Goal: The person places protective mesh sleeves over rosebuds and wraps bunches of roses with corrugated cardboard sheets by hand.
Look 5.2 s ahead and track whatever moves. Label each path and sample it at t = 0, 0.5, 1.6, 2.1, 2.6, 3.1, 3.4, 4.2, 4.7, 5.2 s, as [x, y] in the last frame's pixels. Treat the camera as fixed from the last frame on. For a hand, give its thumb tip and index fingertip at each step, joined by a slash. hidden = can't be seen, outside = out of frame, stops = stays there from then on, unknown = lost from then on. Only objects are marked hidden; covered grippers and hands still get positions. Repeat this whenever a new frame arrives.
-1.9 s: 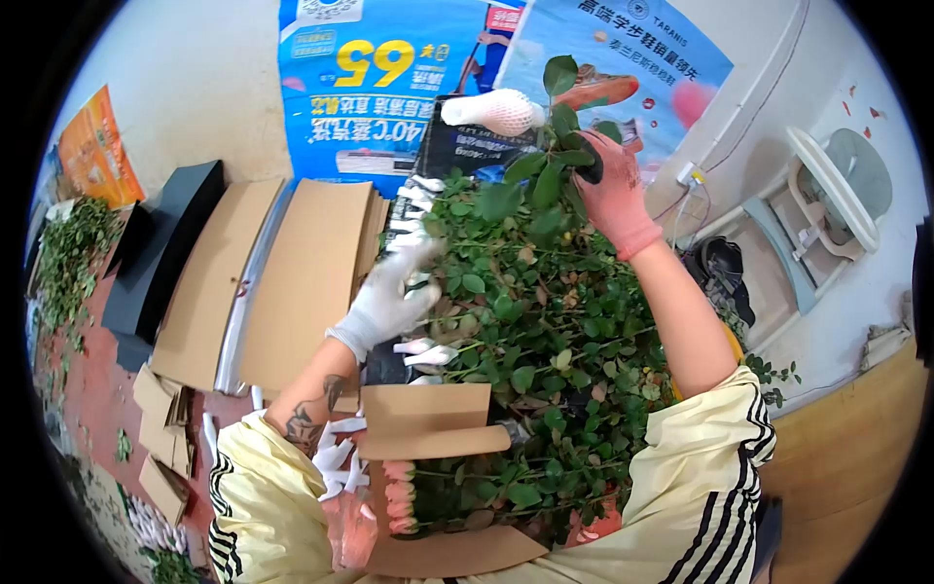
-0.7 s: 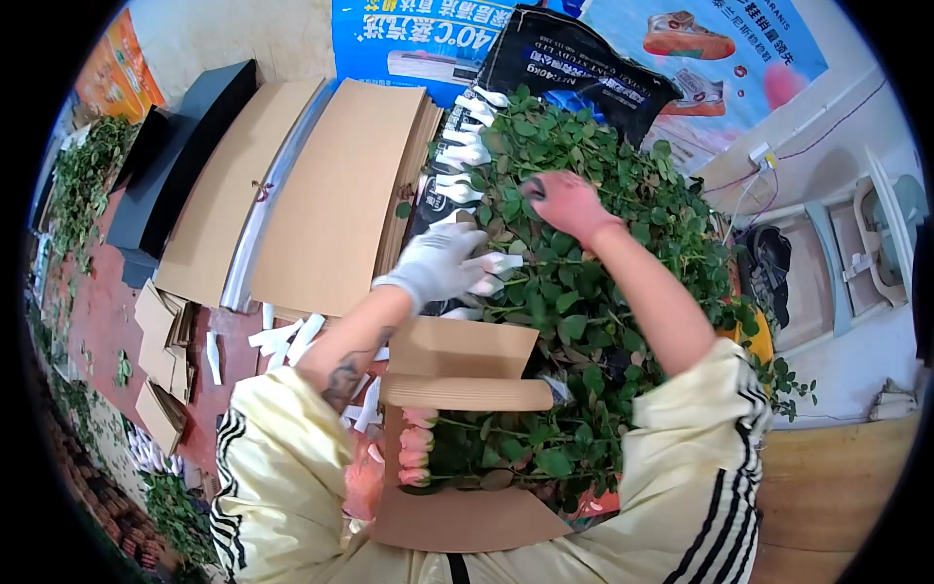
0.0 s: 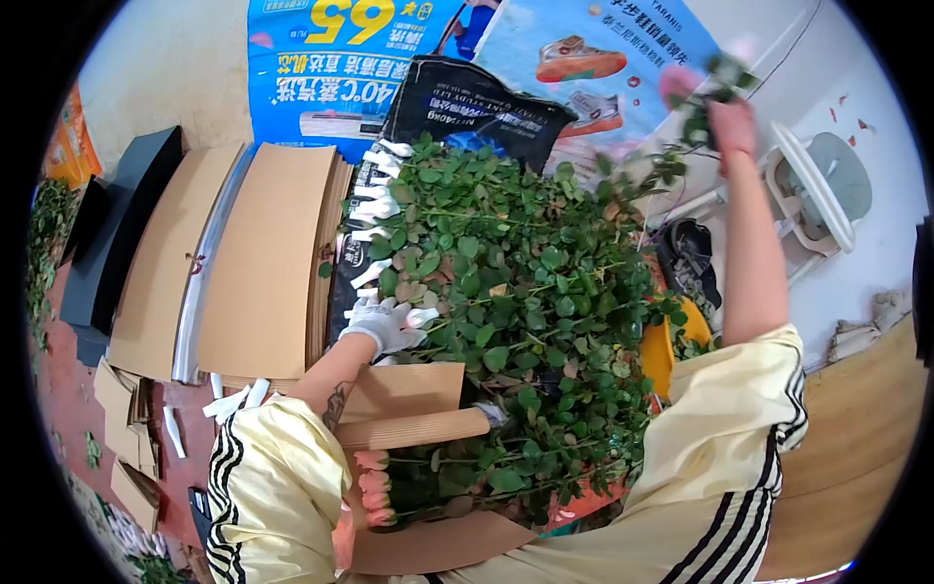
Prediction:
long-stemmed pink rose: [686, 128] [716, 166] [709, 310] [567, 426] [631, 442] [580, 416] [790, 312] [405, 449] [397, 444] [398, 442]
white mesh sleeve: [741, 53] [774, 127] [746, 376] [610, 529] [600, 510] [649, 351] [521, 408] [373, 450] [369, 444] [367, 442]
left hand: [419, 339]/[406, 308] [415, 336]/[408, 307] [493, 321]/[502, 241] outside/[676, 532] [638, 565]/[668, 547] outside/[555, 567] [379, 508]/[386, 483] [391, 512]/[376, 472] [398, 523]/[375, 476] [393, 511]/[380, 477]
right hand: [706, 97]/[717, 101] [736, 163]/[739, 154] [741, 349]/[730, 281] [513, 473]/[548, 412] [569, 469]/[604, 400] [564, 430]/[616, 376] [727, 325]/[765, 263] [419, 464]/[408, 455] [406, 460]/[403, 453] [401, 459]/[403, 446]

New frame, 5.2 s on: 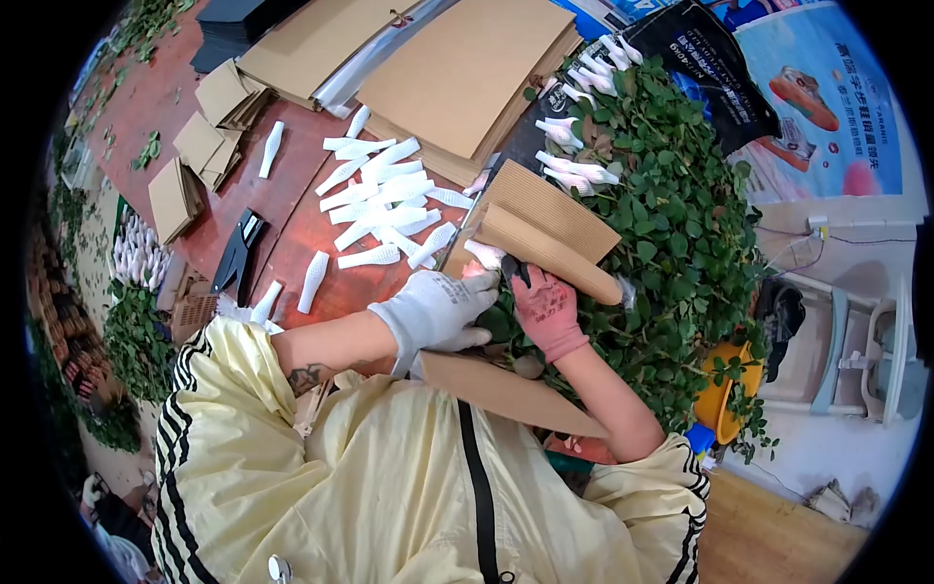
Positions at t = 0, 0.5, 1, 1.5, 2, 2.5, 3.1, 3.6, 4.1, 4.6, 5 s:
white mesh sleeve: [486, 254] [483, 255] [479, 253] [440, 232] [437, 241] stops
corrugated cardboard wrapping sheet: [543, 255] [543, 255] [543, 255] [543, 255] [543, 255] [543, 255] [543, 255] [543, 255] [543, 255] [546, 249] [579, 239]
left hand: [480, 329]/[491, 288] [485, 251]/[458, 248] [477, 241]/[465, 246] [424, 217]/[417, 227] [490, 329]/[496, 298] [481, 307]/[493, 284] [467, 297]/[470, 290] [440, 321]/[465, 317] [437, 327]/[469, 320] [461, 300]/[472, 299] [498, 236]/[490, 125]
right hand: [512, 287]/[520, 277] [513, 287]/[520, 269] [524, 289]/[522, 272] [522, 287]/[519, 270] [515, 292]/[525, 263] [527, 301]/[522, 282] [495, 346]/[505, 336] [497, 325]/[509, 309] [491, 327]/[506, 307] [593, 237]/[616, 212] [710, 285]/[719, 243]

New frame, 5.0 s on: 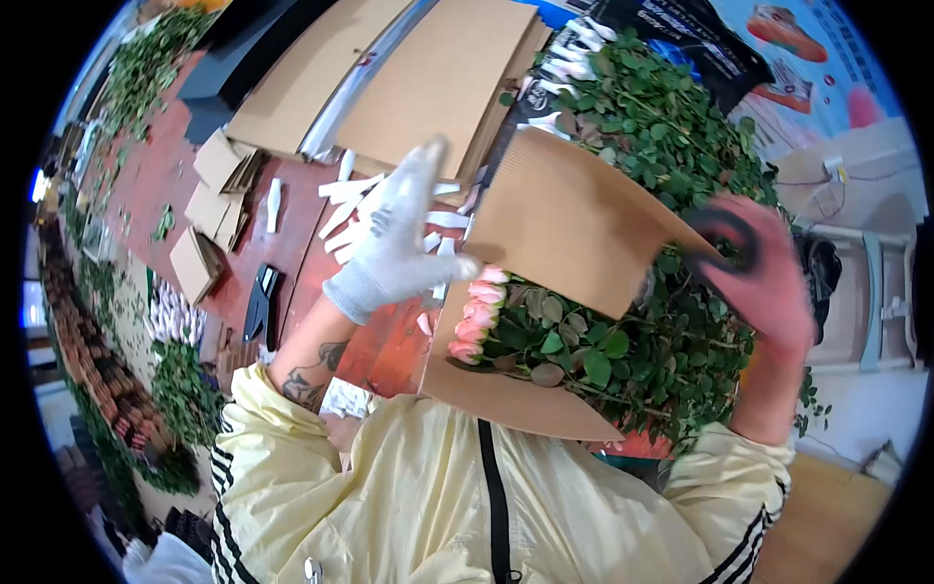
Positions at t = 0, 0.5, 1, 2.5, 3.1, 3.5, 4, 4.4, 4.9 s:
corrugated cardboard wrapping sheet: [562, 241] [527, 311] [521, 308] [485, 323] [511, 327] [525, 302] [533, 301] [521, 311] [534, 300]
small cardboard piece: hidden [183, 265] [176, 262] [422, 396] [492, 381] [491, 334] [502, 318] [497, 311] [507, 305]
leafy rose with white mesh sleeve: hidden hidden hidden hidden hidden [619, 169] [619, 169] [623, 172] [687, 116]
left hand: [470, 257]/[438, 151] [431, 406]/[467, 372] [212, 261]/[172, 270] [440, 431]/[452, 383] [483, 420]/[480, 403] [480, 395]/[480, 383] [479, 396]/[481, 384] [458, 395]/[476, 374] [575, 164]/[565, 168]
right hand: [703, 265]/[705, 216] [484, 354]/[463, 319] [480, 363]/[471, 323] [486, 332]/[491, 327] [521, 333]/[531, 338] [516, 329]/[524, 333] [533, 345]/[549, 330] [631, 178]/[629, 171] [687, 132]/[689, 104]

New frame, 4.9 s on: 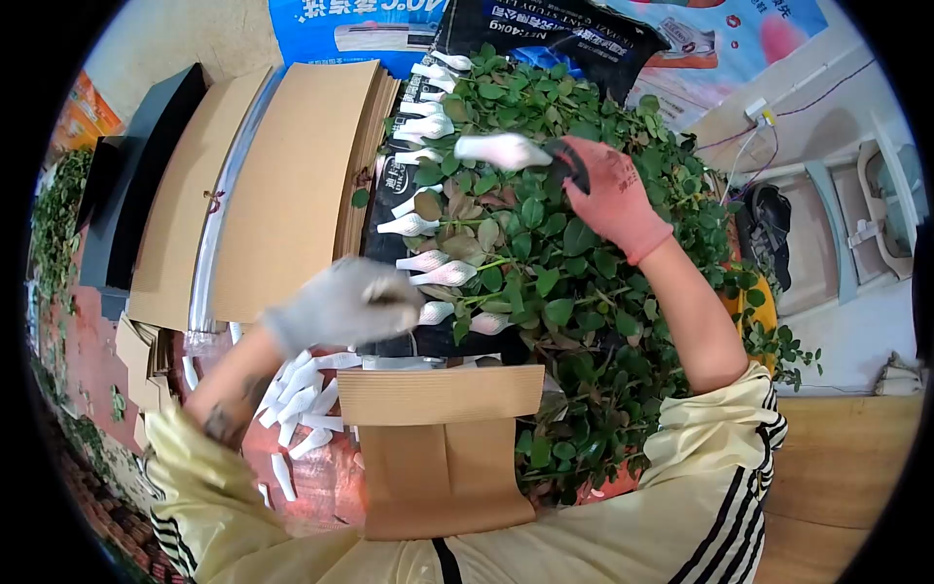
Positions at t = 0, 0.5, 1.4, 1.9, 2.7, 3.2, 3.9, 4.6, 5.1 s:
leafy rose with white mesh sleeve: [562, 158] [510, 256] hidden hidden hidden hidden hidden hidden hidden
bunch of mesh-sleeved roses: hidden hidden [487, 127] [495, 134] [504, 93] [569, 126] [871, 173] [821, 409] [610, 531]
left hand: [415, 321]/[414, 313] [459, 277]/[469, 263] [446, 266]/[447, 230] [446, 267]/[447, 231] [443, 263]/[444, 230] [566, 128]/[559, 108] [475, 308]/[492, 257] unknown
right hand: [566, 181]/[561, 142] [520, 274]/[512, 242] [486, 157]/[484, 151] [478, 145]/[481, 122] [524, 96]/[516, 67] [568, 133]/[583, 60] unknown

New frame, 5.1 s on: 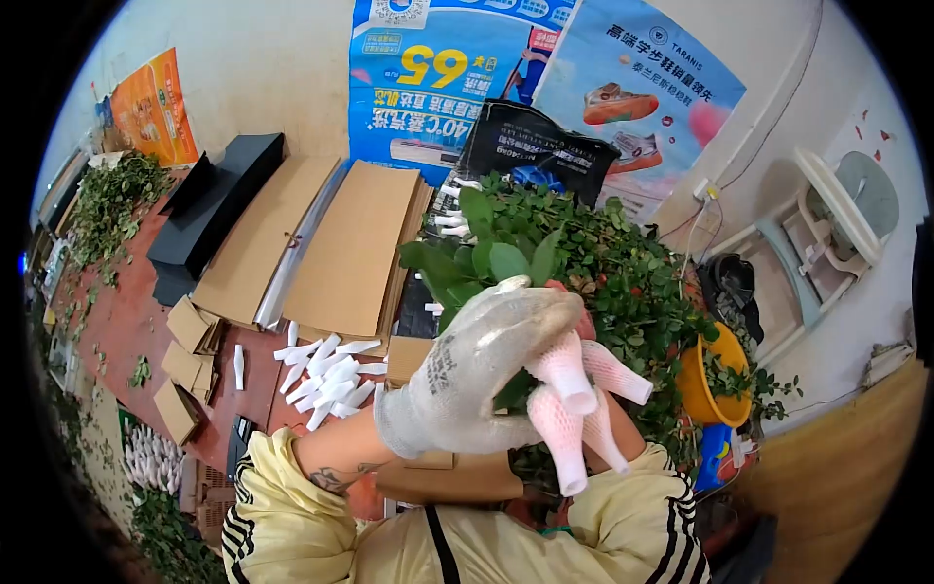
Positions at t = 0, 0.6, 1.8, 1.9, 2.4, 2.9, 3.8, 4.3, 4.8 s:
bunch of mesh-sleeved roses: [547, 336] [541, 318] [449, 335] [450, 332] [505, 282] [531, 325] [528, 311] [523, 304] [512, 308]
left hand: [548, 416]/[573, 310] [556, 379]/[555, 241] [451, 351]/[430, 274] [453, 371]/[437, 284] [537, 373]/[512, 290] [530, 395]/[540, 322] [538, 377]/[555, 295] [535, 351]/[526, 267] [530, 361]/[516, 258]
right hand: [528, 308]/[516, 283] [530, 316]/[504, 278] [447, 339]/[434, 295] [444, 341]/[431, 294] [499, 343]/[508, 236] [525, 364]/[519, 308] [622, 327]/[575, 293] [584, 298]/[541, 270] [574, 330]/[524, 292]

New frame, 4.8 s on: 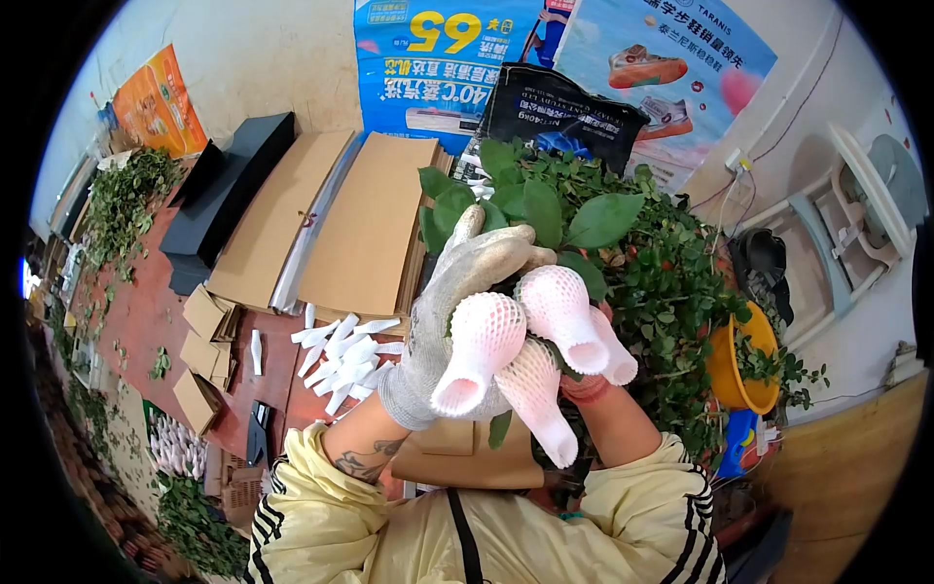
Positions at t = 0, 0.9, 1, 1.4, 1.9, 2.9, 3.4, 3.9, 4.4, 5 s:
bunch of mesh-sleeved roses: [533, 299] [534, 312] [533, 311] [534, 310] [521, 308] [579, 260] [623, 247] [780, 201] [851, 221] [510, 410]
leafy rose with white mesh sleeve: hidden hidden hidden hidden hidden [503, 235] [427, 156] [336, 211] [349, 211] [330, 270]
left hand: [553, 364]/[536, 243] [551, 374]/[543, 276] [550, 372]/[546, 270] [544, 370]/[550, 270] [536, 379]/[515, 259] [547, 247]/[520, 168] [401, 110]/[415, 103] [277, 210]/[293, 201] [283, 231]/[293, 225] [339, 349]/[341, 328]
right hand: [604, 322]/[548, 276] [563, 325]/[532, 260] [570, 311]/[530, 259] [588, 289]/[521, 263] [539, 339]/[530, 270] [614, 267]/[564, 241] [688, 264]/[676, 231] [832, 213]/[826, 186] [863, 231]/[864, 210] [506, 429]/[496, 395]

